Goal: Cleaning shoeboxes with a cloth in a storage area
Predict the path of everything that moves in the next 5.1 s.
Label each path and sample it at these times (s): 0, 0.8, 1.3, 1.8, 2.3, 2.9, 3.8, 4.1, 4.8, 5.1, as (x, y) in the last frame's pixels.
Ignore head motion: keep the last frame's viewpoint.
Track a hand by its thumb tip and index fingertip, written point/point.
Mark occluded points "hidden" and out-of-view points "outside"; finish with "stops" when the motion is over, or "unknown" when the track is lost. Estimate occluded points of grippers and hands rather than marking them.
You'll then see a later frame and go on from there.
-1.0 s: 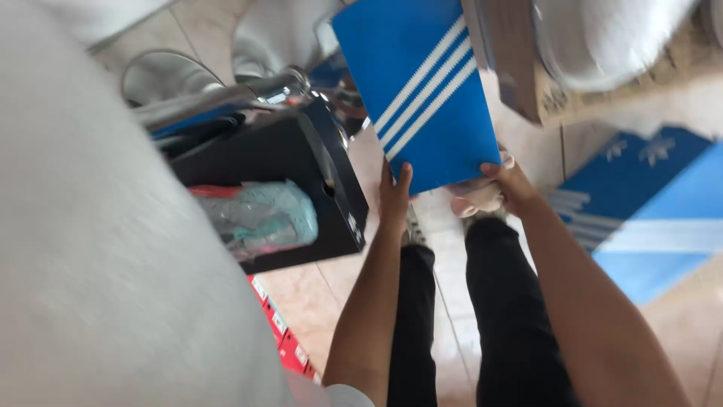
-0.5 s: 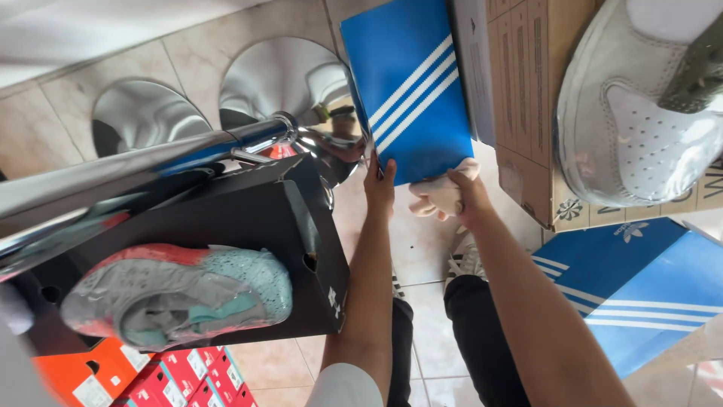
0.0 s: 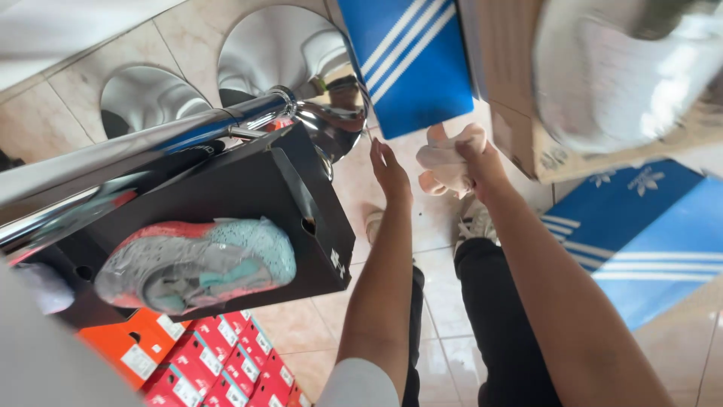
blue Adidas shoebox: (653, 243) (655, 248) (672, 262) (652, 314) (546, 280) (469, 204) (438, 96) (433, 88) (399, 102) (399, 102)
crumpled beige cloth: (447, 162) (560, 333) (565, 326) (550, 361) (513, 346) (479, 293) (450, 195) (443, 160) (496, 259) (537, 296)
left hand: (386, 143)/(377, 138) (644, 251)/(668, 236) (686, 209)/(719, 176) (664, 309)/(676, 260) (531, 253)/(509, 227) (470, 138)/(428, 133) (418, 156)/(381, 146) (400, 136)/(378, 116) (434, 181)/(423, 161) (578, 229)/(594, 215)
right hand: (458, 144)/(466, 139) (612, 330)/(582, 318) (602, 310)/(589, 307) (575, 344)/(575, 336) (532, 319)/(533, 311) (502, 261)/(499, 262) (476, 160)/(474, 169) (469, 109)/(471, 122) (519, 247)/(517, 247) (572, 288)/(557, 289)

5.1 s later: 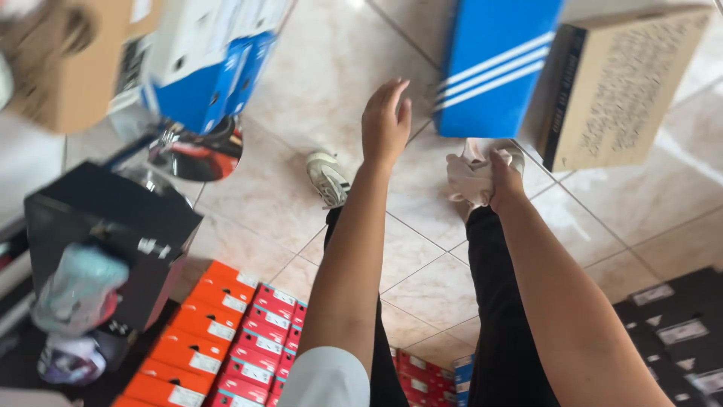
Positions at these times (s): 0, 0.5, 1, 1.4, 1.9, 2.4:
blue Adidas shoebox: (497, 64) (479, 64) (453, 125) (369, 198) (252, 184) (229, 115)
crumpled beige cloth: (470, 175) (456, 150) (453, 212) (427, 267) (308, 270) (307, 198)
left hand: (407, 101)/(407, 79) (472, 20)/outside (434, 107)/(411, 69) (317, 198)/(282, 180) (205, 141)/(184, 153) (137, 74)/(128, 83)
right hand: (494, 149)/(492, 156) (495, 119)/(483, 132) (476, 176)/(471, 179) (419, 225)/(428, 228) (253, 226)/(305, 224) (279, 147)/(311, 152)

